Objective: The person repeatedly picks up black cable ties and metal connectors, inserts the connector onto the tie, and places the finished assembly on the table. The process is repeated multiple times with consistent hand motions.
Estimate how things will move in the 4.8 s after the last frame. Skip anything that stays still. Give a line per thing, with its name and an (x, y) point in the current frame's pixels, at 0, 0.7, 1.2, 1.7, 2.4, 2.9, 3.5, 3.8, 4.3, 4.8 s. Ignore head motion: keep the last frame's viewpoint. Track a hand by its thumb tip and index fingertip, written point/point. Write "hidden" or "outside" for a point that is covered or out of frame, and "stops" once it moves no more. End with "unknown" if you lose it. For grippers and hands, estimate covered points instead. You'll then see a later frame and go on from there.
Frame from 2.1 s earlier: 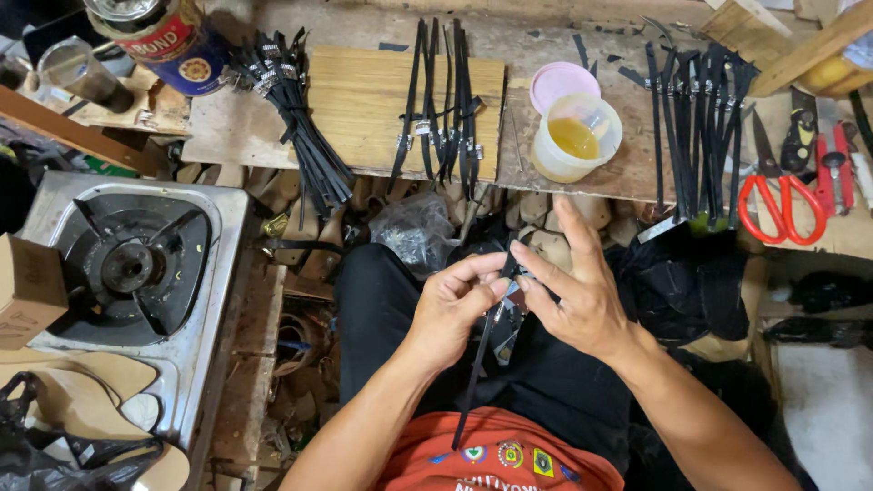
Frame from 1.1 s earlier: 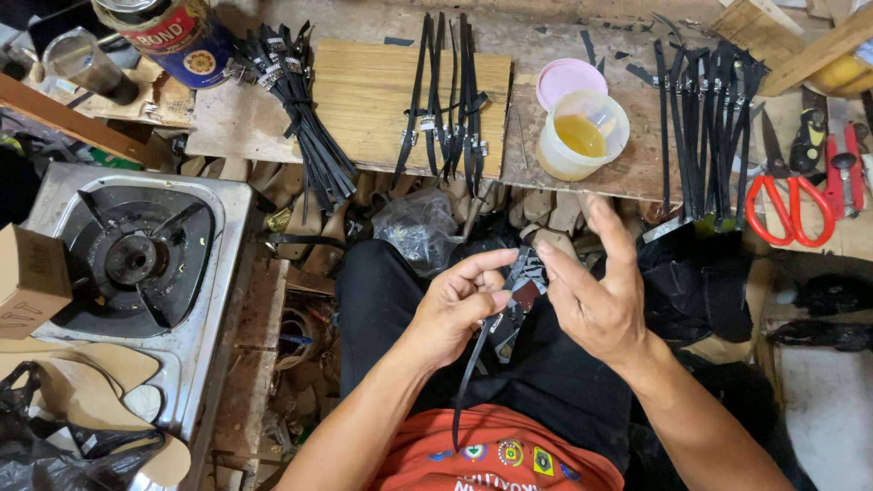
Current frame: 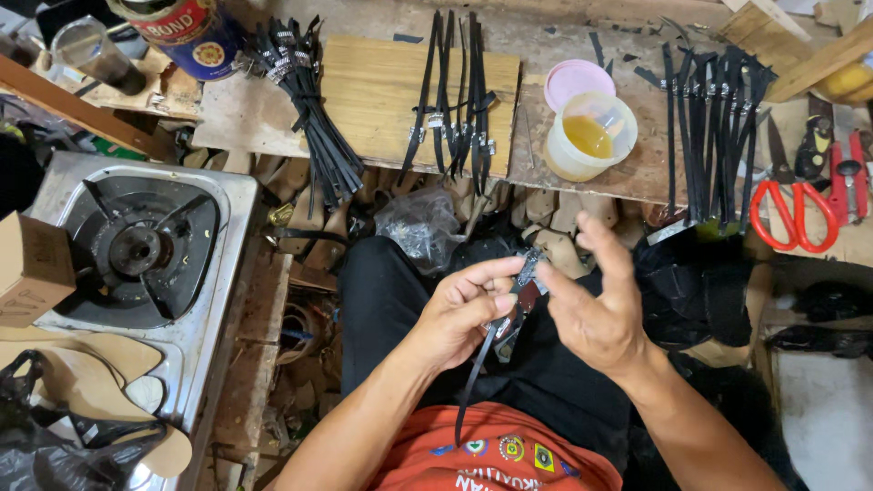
black strap with metal buckle: (494, 327) (509, 306) (504, 268) (478, 238) (493, 231) (488, 232) (471, 227) (502, 241) (684, 211) (768, 87)
left hand: (510, 301)/(524, 263) (504, 269)/(506, 236) (505, 309)/(510, 309) (486, 284)/(497, 269) (497, 252)/(506, 241) (487, 243)/(497, 231) (488, 268)/(489, 268) (518, 296)/(526, 285) (493, 299)/(503, 288) (458, 314)/(461, 310)
right hand: (553, 279)/(539, 264) (513, 299)/(575, 226) (563, 210)/(586, 161) (606, 154)/(631, 152) (536, 327)/(514, 307) (542, 342)/(517, 351) (576, 315)/(585, 277) (536, 308)/(543, 257) (692, 216)/(724, 178) (769, 84)/(803, 54)

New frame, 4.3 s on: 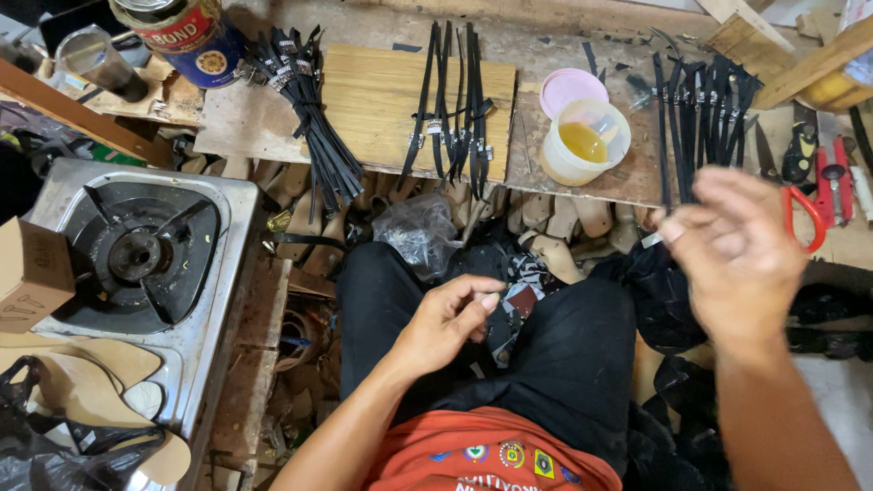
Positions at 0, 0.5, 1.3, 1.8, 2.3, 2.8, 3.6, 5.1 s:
black strap with metal buckle: (664, 218) (741, 104) hidden hidden hidden hidden hidden hidden
black strap with metal buckle: (424, 104) (424, 104) (424, 104) (436, 120) (481, 182) (522, 301) (490, 335) (516, 358)
left hand: (491, 300)/(501, 290) (458, 316)/(461, 312) (460, 251)/(463, 238) (433, 154)/(415, 139) (486, 192)/(477, 163) (532, 301)/(523, 283) (492, 307)/(492, 298) (529, 329)/(540, 287)
right hand: (671, 223)/(698, 188) (742, 101)/(772, 75) (683, 190)/(691, 174) (679, 256)/(685, 237) (666, 285)/(676, 264) (565, 326)/(568, 274) (557, 209)/(581, 169) (561, 297)/(549, 282)

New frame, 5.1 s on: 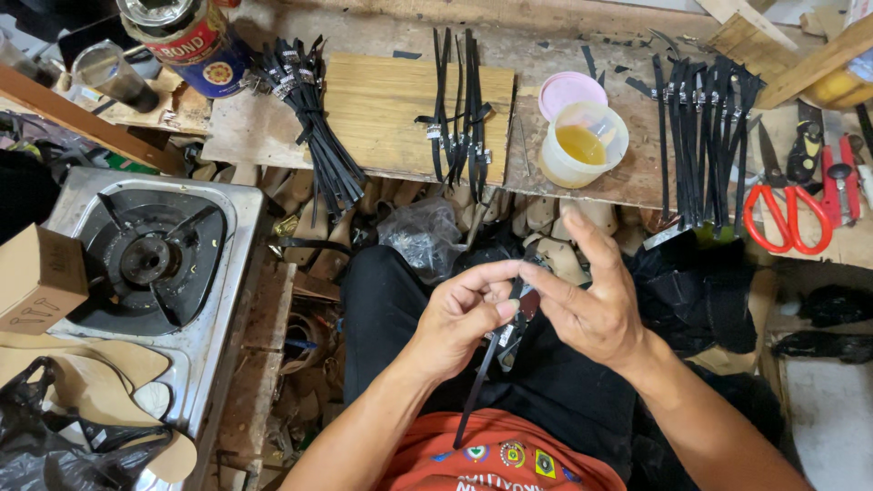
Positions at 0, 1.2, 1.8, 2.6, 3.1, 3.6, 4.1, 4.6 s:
black strap with metal buckle: (494, 338) (490, 338) (489, 338) (493, 317) (525, 288) (469, 264) (473, 250) (485, 244)
left hand: (510, 312)/(522, 271) (504, 307)/(512, 264) (506, 303)/(514, 263) (499, 274)/(493, 239) (522, 328)/(527, 318) (471, 281)/(482, 280) (477, 270)/(487, 256) (488, 267)/(497, 251)
right hand: (542, 280)/(526, 264) (530, 277)/(516, 248) (538, 287)/(518, 272) (513, 317)/(542, 245) (532, 283)/(595, 205) (525, 289)/(523, 257) (522, 323)/(492, 309) (529, 320)/(504, 311)

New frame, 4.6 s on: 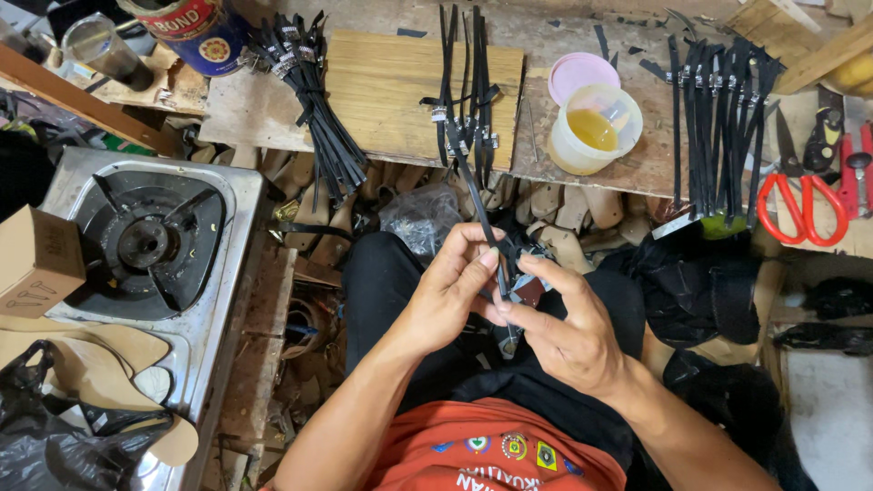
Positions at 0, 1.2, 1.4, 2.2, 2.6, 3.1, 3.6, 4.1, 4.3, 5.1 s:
black strap with metal buckle: (487, 232) (542, 250) (568, 244) hidden hidden hidden hidden hidden hidden hidden
black strap with metal buckle: (445, 86) (445, 86) (445, 86) (445, 86) (445, 86) (449, 100) (428, 164) (509, 259) (496, 273) (498, 305)
left hand: (490, 256)/(500, 239) (544, 296)/(542, 295) (550, 300)/(552, 288) (501, 304)/(501, 297) (465, 173)/(463, 163) (447, 117)/(434, 111) (425, 152)/(444, 137) (518, 277)/(512, 263) (508, 275)/(504, 274) (488, 293)/(505, 281)
right hand: (531, 312)/(505, 303) (554, 273)/(567, 226) (584, 262)/(600, 219) (729, 159)/(749, 131) (588, 287)/(585, 270) (592, 310)/(586, 294) (587, 303)/(584, 282) (539, 300)/(561, 273) (524, 298)/(559, 246) (521, 316)/(518, 250)

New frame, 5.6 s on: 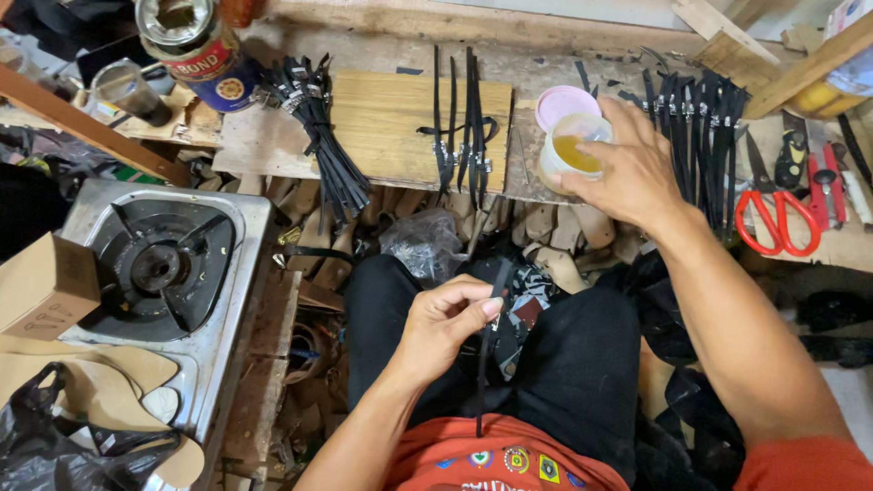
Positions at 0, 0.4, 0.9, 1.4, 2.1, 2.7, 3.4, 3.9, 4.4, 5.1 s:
black strap with metal buckle: (487, 334) (478, 329) (503, 313) (508, 320) (502, 328) (505, 319) (531, 286) (469, 268) (478, 245) (495, 251)
left hand: (495, 306)/(501, 301) (490, 297)/(494, 278) (515, 284)/(522, 259) (522, 298)/(529, 257) (513, 311)/(527, 269) (509, 289)/(511, 255) (524, 335)/(527, 335) (479, 305)/(488, 289) (483, 264)/(490, 249) (499, 264)/(504, 250)
right hand: (561, 183)/(576, 146) (578, 188)/(593, 157) (533, 282)/(529, 248) (544, 274)/(530, 259) (562, 267)/(546, 249) (544, 279)/(542, 249) (539, 268)/(567, 209) (577, 187)/(592, 175) (522, 322)/(507, 302) (552, 324)/(540, 327)

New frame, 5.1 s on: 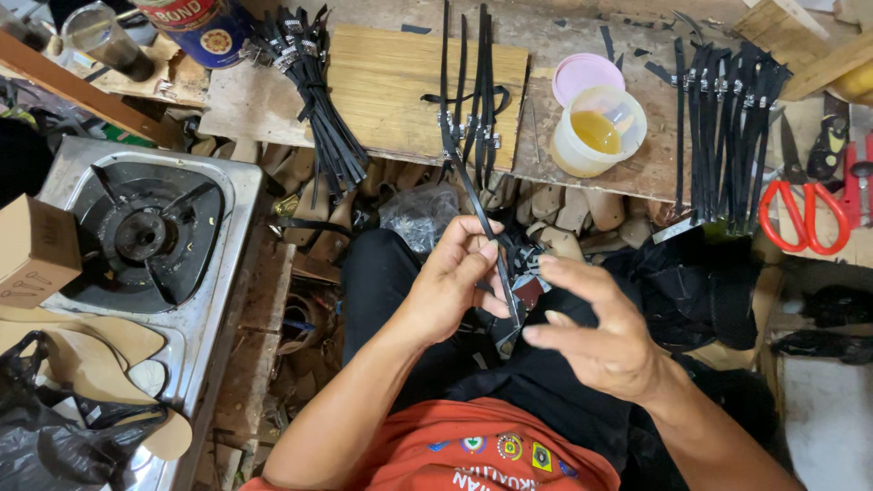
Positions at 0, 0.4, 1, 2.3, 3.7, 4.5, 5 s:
black strap with metal buckle: (488, 235) (552, 264) (739, 176) hidden hidden hidden hidden
black strap with metal buckle: hidden hidden hidden (485, 105) (368, 223) (446, 338) (487, 337)
left hand: (493, 249)/(500, 232) (542, 305)/(549, 296) (513, 320)/(515, 305) (505, 151)/(478, 127) (401, 209)/(406, 185) (454, 281)/(461, 261) (504, 289)/(509, 262)
right hand: (546, 320)/(533, 324) (554, 283)/(567, 247) (756, 152)/(785, 125) (577, 326)/(576, 308) (576, 275)/(577, 261) (579, 163)/(600, 156) (526, 289)/(514, 265)

